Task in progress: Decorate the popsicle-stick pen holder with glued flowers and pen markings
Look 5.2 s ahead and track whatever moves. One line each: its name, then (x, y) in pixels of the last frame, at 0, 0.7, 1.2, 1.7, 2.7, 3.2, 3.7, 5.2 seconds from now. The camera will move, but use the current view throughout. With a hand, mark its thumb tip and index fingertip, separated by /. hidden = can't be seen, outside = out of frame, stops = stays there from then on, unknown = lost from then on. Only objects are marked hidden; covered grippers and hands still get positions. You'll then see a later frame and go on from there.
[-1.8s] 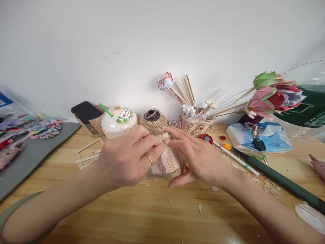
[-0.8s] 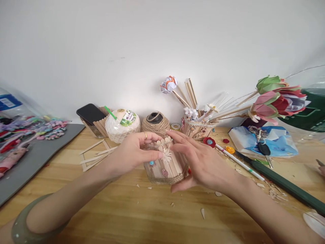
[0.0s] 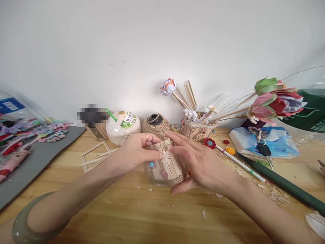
popsicle-stick pen holder: (166, 163) (163, 164) (162, 164) (162, 164) (164, 164) (164, 164) (162, 163) (169, 185)
left hand: (165, 155)/(166, 149) (156, 145)/(165, 143) (159, 148)/(162, 151) (155, 148)/(157, 153) (160, 151)/(159, 157) (157, 151)/(158, 157) (149, 134)/(157, 140) (170, 168)/(165, 174)

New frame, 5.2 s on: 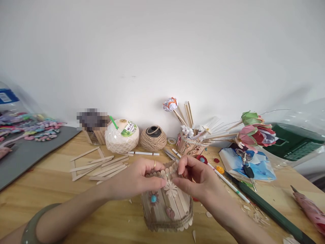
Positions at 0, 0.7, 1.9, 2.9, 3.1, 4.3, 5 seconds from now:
left hand: (169, 183)/(163, 188) (168, 188)/(161, 192) (165, 190)/(161, 189) (170, 191)/(168, 189) (169, 191)/(168, 190) stops
right hand: (170, 179)/(182, 175) (171, 185)/(179, 180) (172, 189)/(178, 184) (175, 192)/(179, 181) (173, 189)/(179, 181) (173, 189)/(179, 180) (170, 187)/(179, 180)

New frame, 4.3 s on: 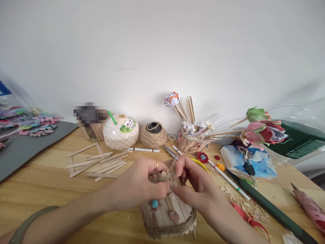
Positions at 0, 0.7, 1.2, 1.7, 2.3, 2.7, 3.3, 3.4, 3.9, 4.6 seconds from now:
left hand: (167, 190)/(165, 191) (168, 189)/(166, 191) (168, 189)/(166, 193) (167, 182)/(163, 192) (166, 189)/(163, 194) (168, 184)/(165, 194) (171, 187)/(167, 195) (171, 187)/(167, 195) (170, 189)/(168, 195) (169, 189)/(166, 196)
right hand: (175, 188)/(181, 178) (171, 186)/(182, 178) (171, 187)/(183, 179) (172, 187)/(183, 181) (173, 189)/(184, 180) (181, 192)/(184, 177) (170, 188)/(183, 180) (173, 191)/(182, 181) stops

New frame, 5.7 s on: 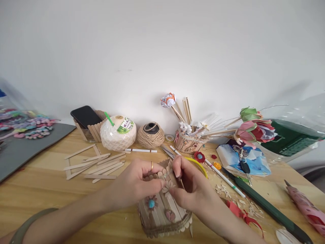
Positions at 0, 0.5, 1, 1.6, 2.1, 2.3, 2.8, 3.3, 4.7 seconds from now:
popsicle-stick pen holder: (165, 202) (164, 202) (164, 201) (164, 203) (163, 205) (163, 206) (163, 207) (163, 207) (164, 210)
left hand: (165, 185)/(162, 192) (164, 185)/(157, 192) (165, 183)/(157, 190) (161, 183)/(157, 193) (168, 206)/(169, 185) (171, 203)/(163, 193) (168, 201)/(159, 206) (168, 188)/(158, 198) (157, 200)/(153, 204)
right hand: (173, 194)/(178, 177) (176, 193)/(179, 178) (176, 192)/(176, 179) (171, 190)/(171, 195) (171, 193)/(172, 197) (174, 186)/(176, 195) (178, 170)/(177, 178) (174, 173)/(172, 180) (178, 180)/(172, 188)

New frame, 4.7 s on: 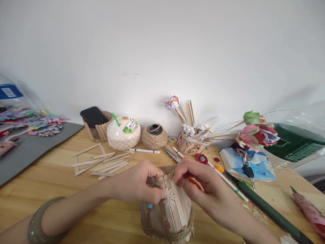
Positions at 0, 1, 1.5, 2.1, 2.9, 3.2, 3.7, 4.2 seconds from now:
popsicle-stick pen holder: (167, 206) (166, 208) (167, 207) (169, 187) (175, 204) (175, 203) (171, 183) (159, 171)
left hand: (161, 197)/(157, 201) (169, 176)/(149, 190) unknown
right hand: (181, 179)/(176, 186) (171, 185)/(177, 189) (177, 178)/(178, 183) (190, 185)/(178, 189) (189, 184)/(187, 196) (198, 170)/(201, 178) (192, 176)/(184, 175) (182, 181)/(175, 185)

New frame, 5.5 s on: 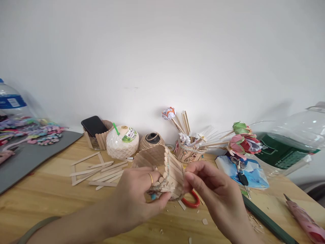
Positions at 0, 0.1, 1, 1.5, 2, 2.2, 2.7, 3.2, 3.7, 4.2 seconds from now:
popsicle-stick pen holder: (158, 174) (157, 173) (151, 171) (150, 171) (151, 172) (156, 173) (168, 192) (167, 187) (166, 184) (150, 172)
left hand: (167, 188)/(161, 195) (166, 187)/(162, 192) (164, 185)/(161, 199) (164, 185)/(162, 197) (164, 185)/(162, 196) (164, 182)/(159, 190) (167, 200)/(166, 190) (164, 200)/(165, 187) (160, 195)/(154, 192) (147, 169)/(151, 166)
right hand: (185, 172)/(185, 184) (181, 179)/(186, 194) (171, 189)/(173, 205) (168, 187)/(172, 204) (172, 189)/(173, 206) (177, 183)/(184, 203) (191, 180)/(213, 192) (180, 200)/(186, 175) (178, 177)/(182, 184) (241, 171)/(248, 184)

